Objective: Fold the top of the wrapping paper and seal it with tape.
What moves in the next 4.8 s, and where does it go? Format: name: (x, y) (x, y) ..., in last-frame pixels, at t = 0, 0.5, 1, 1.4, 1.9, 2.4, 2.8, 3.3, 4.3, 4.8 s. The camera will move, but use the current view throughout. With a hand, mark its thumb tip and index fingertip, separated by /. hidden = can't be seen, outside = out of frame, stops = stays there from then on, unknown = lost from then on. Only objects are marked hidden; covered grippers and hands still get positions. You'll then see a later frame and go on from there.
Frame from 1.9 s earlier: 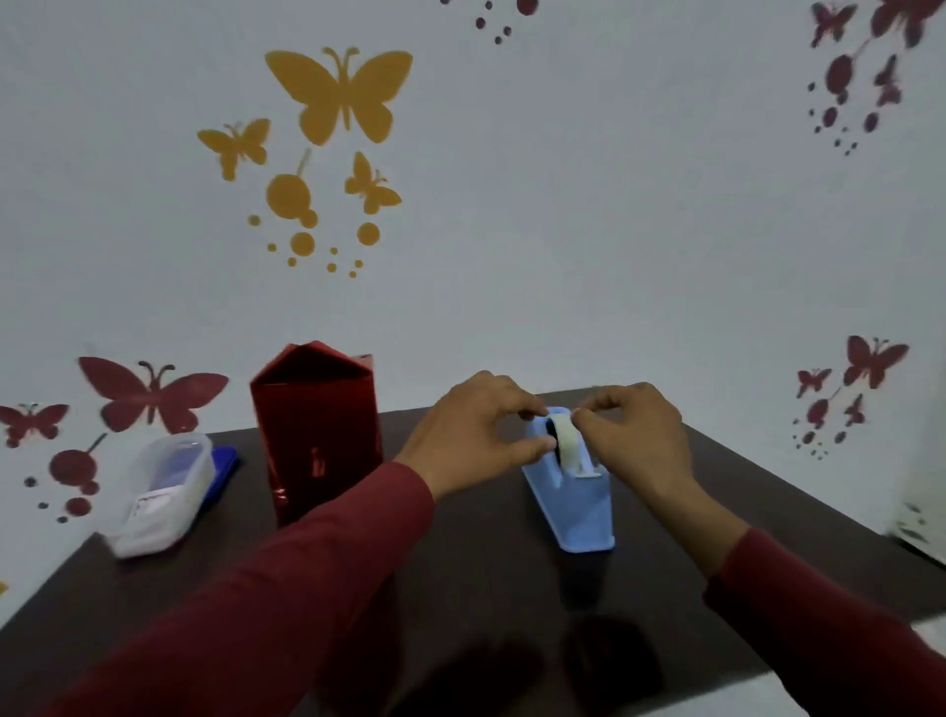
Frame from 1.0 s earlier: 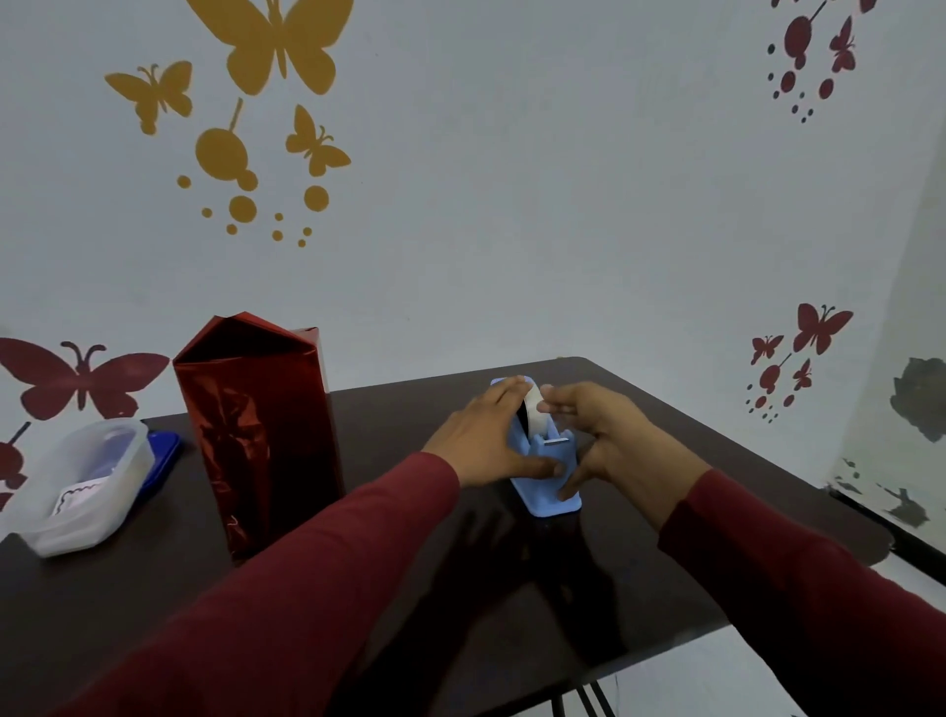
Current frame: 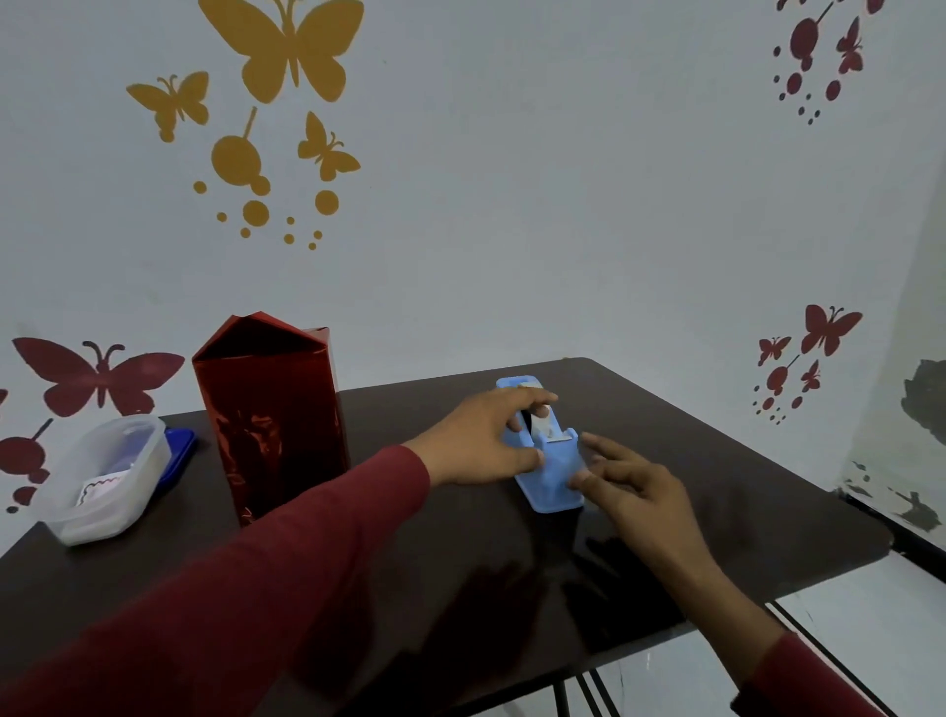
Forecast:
red foil-wrapped box: (273, 417) (273, 417) (273, 417) (266, 436) (281, 436) (285, 436) (281, 440) (276, 436) (281, 437) (284, 438)
small strip of clear tape: hidden (479, 375) (401, 306) (352, 262) hidden hidden hidden (259, 298) (272, 337) hidden
left hand: (535, 455)/(553, 397) (481, 383)/(481, 367) (294, 297)/(287, 266) (272, 342)/(273, 324) (285, 325)/(286, 320) (281, 334)/(278, 315) (245, 346)/(242, 348) (238, 345)/(238, 345) (226, 321)/(238, 339) (238, 347)/(243, 357)
right hand: (574, 478)/(569, 491) (532, 430)/(508, 412) (341, 310)/(349, 265) (315, 310)/(370, 245) (304, 333)/(357, 287) (299, 338)/(346, 279) (287, 333)/(340, 266) (263, 303)/(243, 249) (267, 335)/(252, 290) (272, 335)/(281, 252)

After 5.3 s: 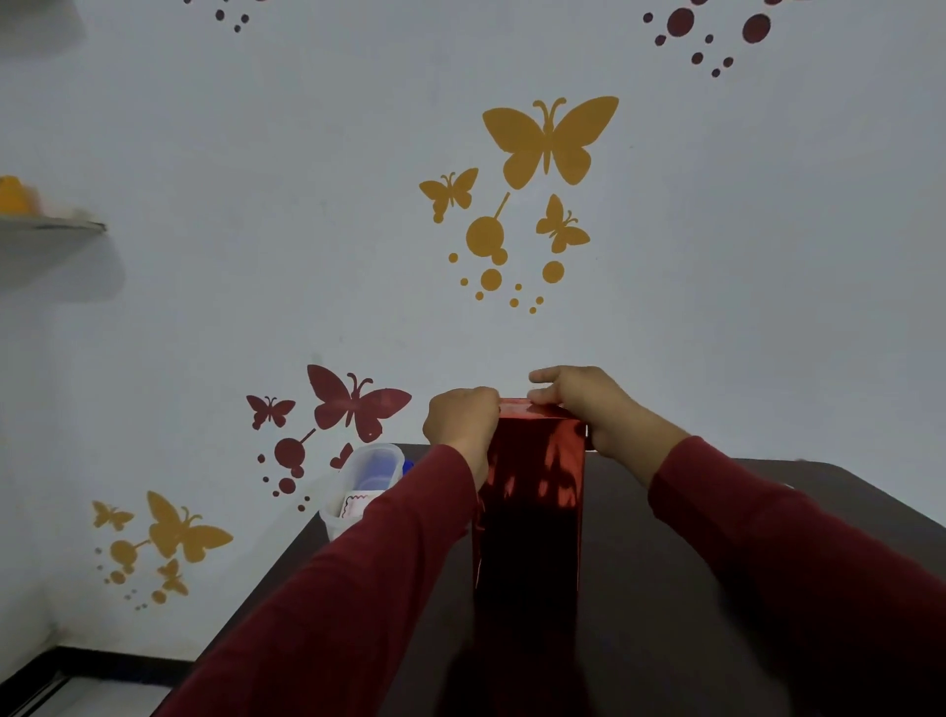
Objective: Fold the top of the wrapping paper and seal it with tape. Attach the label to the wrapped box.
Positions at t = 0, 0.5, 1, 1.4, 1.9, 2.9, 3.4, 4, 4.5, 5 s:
red foil-wrapped box: (529, 503) (534, 493) (551, 542) stops
printed gift label sticker: hidden hidden hidden hidden (359, 504) (384, 554) (388, 548) (380, 543) (384, 546) (377, 550)
white label backing paper: hidden hidden hidden hidden hidden (383, 555) (385, 550) (374, 538) stops
left hand: (489, 402)/(492, 412) (516, 498)/(496, 445) (494, 503)/(519, 524) (450, 468)/(459, 462) (366, 510)/(370, 486) (376, 521)/(400, 505) (379, 537)/(386, 522) (370, 540)/(380, 523) (370, 539)/(380, 518) (365, 532)/(372, 513)
right hand: (535, 400)/(527, 382) (557, 485)/(558, 450) (578, 503)/(560, 514) (579, 468)/(571, 448) (405, 552)/(386, 535) (404, 498)/(391, 496) (391, 537)/(384, 517) stops

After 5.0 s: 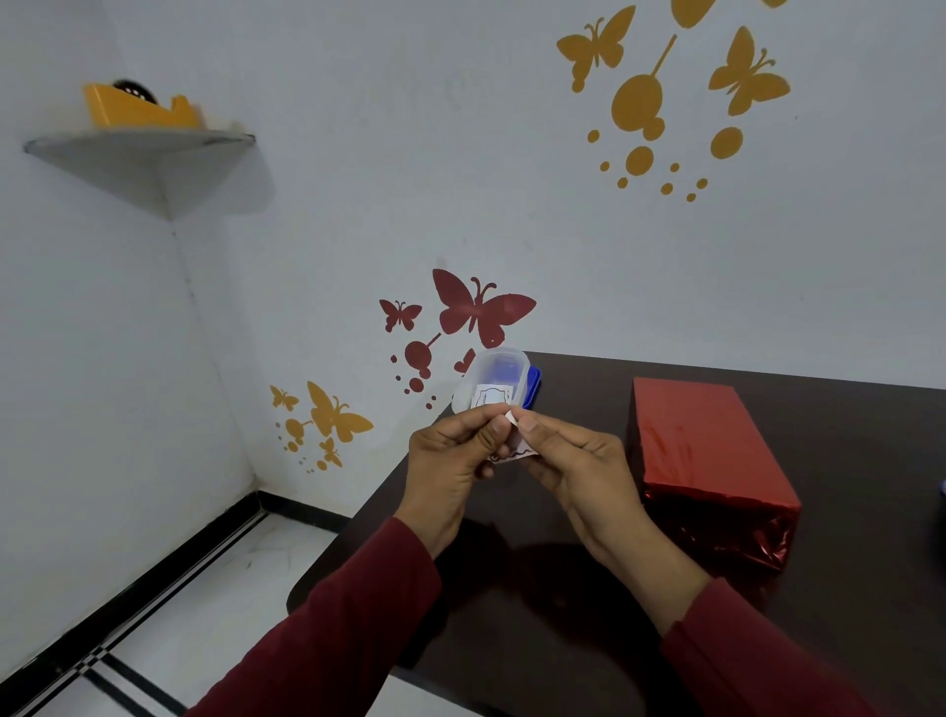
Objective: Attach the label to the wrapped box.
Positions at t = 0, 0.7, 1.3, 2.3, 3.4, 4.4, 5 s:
printed gift label sticker: (514, 441) (505, 446) (517, 455) (405, 438) (697, 351) (687, 397) (679, 394)
white label backing paper: (514, 429) (509, 437) (523, 433) (513, 439) (528, 488) stops
left hand: (503, 422)/(509, 405) (503, 420)/(503, 408) (507, 439)/(489, 421) (374, 445)/(388, 416) (658, 353)/(644, 356) (656, 388)/(622, 381) (640, 372)/(635, 398)
right hand: (529, 427)/(515, 411) (517, 434)/(512, 416) (533, 425)/(517, 419) (561, 431)/(540, 427) (729, 355)/(736, 358) (725, 398)/(758, 377) (716, 370)/(721, 399)

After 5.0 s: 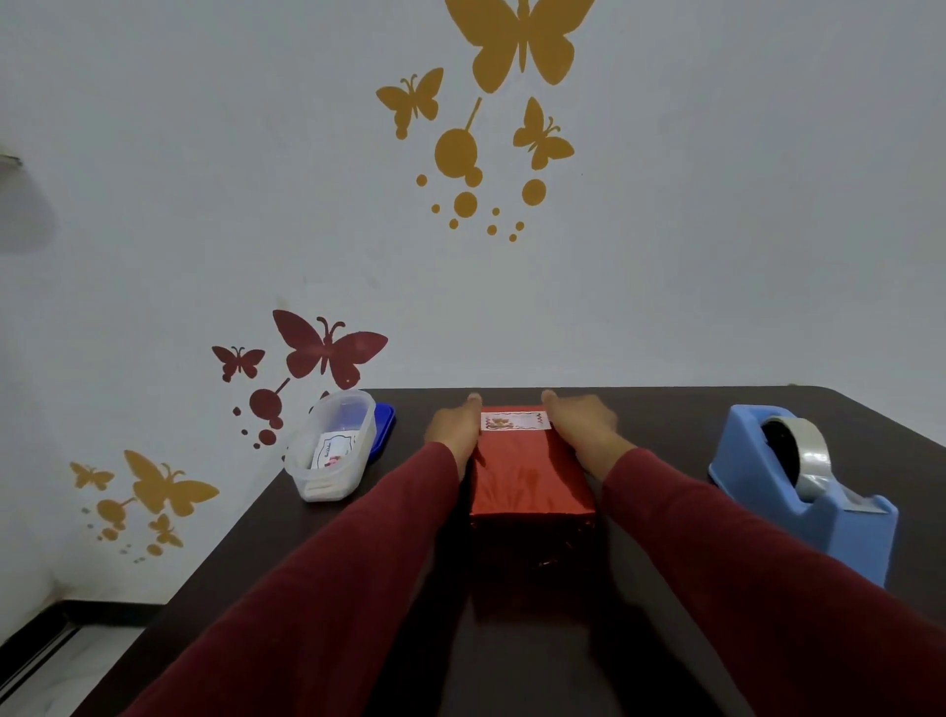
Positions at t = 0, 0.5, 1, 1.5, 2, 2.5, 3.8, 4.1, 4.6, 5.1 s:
clear plastic container: (331, 446) (321, 443) (311, 441) (280, 431) (331, 389) (367, 372) (429, 345) (401, 354) (383, 369) (368, 408)
dark blue oval lid: (381, 427) (381, 427) (365, 433) (352, 399) (355, 365) (400, 355) (432, 332) (406, 350) (388, 331) (371, 381)
left hand: (479, 402)/(480, 427) (386, 388)/(401, 393) (297, 413)/(294, 432) (281, 395)/(269, 414) (326, 323)/(326, 352) (364, 297)/(377, 325) (381, 279)/(394, 362) (365, 228)/(395, 318) (376, 289)/(381, 316) (353, 379)/(350, 383)
right hand: (541, 394)/(550, 419) (486, 370)/(476, 357) (364, 421)/(385, 421) (346, 410)/(368, 395) (321, 335)/(325, 340) (342, 303)/(387, 302) (489, 277)/(449, 351) (435, 264)/(402, 325) (412, 268)/(388, 310) (381, 385)/(379, 379)

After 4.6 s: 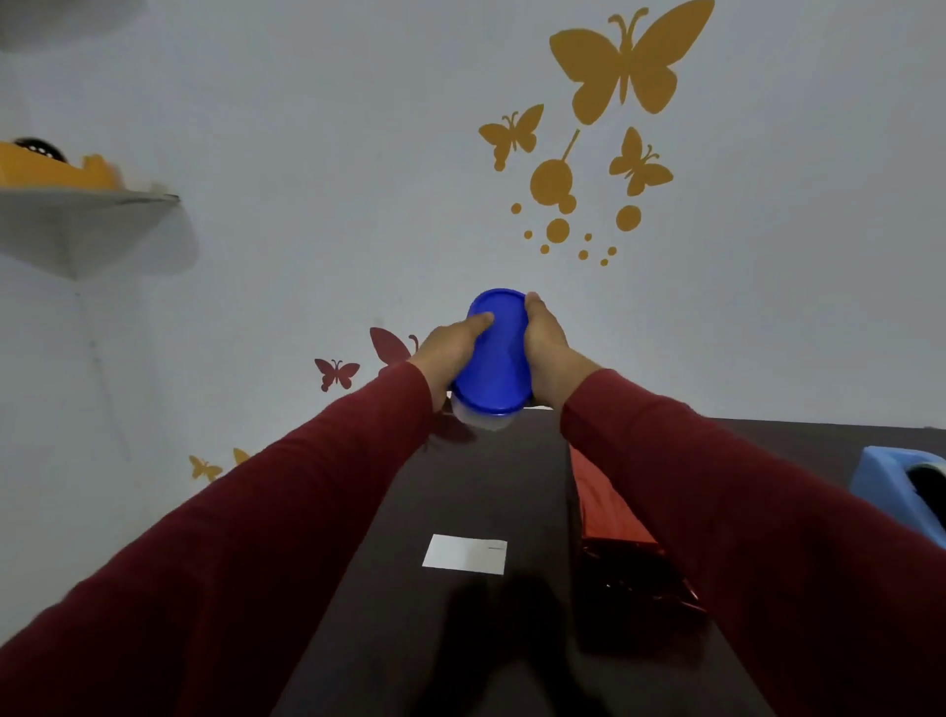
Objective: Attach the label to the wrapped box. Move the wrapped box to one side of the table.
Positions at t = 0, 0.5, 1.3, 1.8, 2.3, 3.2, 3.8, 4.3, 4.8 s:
red foil-wrapped box: (624, 532) (624, 532) (624, 532) (624, 532) (624, 532) (624, 532) (624, 504) (686, 439) (677, 453)
light blue tape dispenser: (908, 494) (908, 494) (908, 494) (905, 529) outside outside stops
clear plastic container: (488, 387) (458, 424) stops
dark blue oval lid: (494, 352) (461, 398) stops
printed gift label sticker: (615, 445) (615, 445) (615, 445) (615, 445) (615, 445) (615, 445) (613, 446) (669, 391) (670, 404)
left hand: (486, 312)/(486, 337) (444, 395)/(439, 398) (614, 345)/(620, 353) (897, 439)/(882, 471) outside outside (594, 487)/(595, 496) (666, 437)/(685, 438) (641, 440)/(645, 444)
right hand: (519, 293)/(492, 331) (471, 402)/(470, 397) (657, 351)/(642, 354) outside outside outside (667, 508)/(687, 491) (720, 441)/(709, 434) (754, 440)/(762, 422)

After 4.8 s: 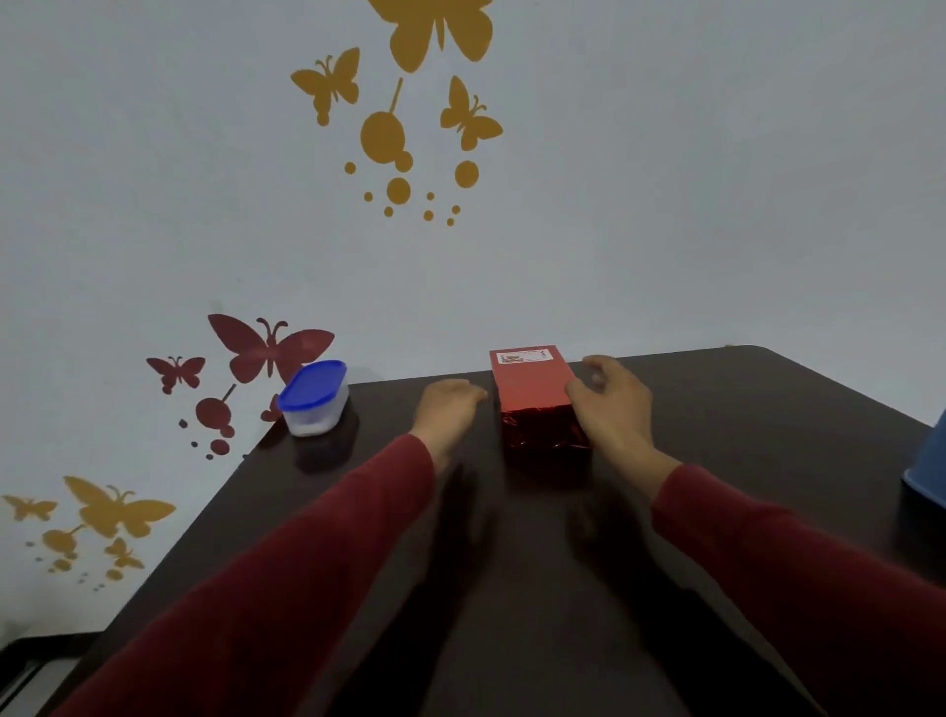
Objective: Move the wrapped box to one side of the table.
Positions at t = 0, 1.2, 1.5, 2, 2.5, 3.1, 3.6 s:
white label backing paper: hidden (536, 375) (569, 310) (641, 234) (899, 225) outside outside
left hand: (482, 397)/(483, 401) (535, 390)/(537, 360) (565, 303)/(567, 293) (630, 205)/(628, 187) (910, 178)/(903, 156) outside outside
right hand: (573, 382)/(584, 363) (550, 377)/(543, 360) (582, 303)/(573, 297) (659, 186)/(646, 191) (932, 221)/(913, 186) outside outside

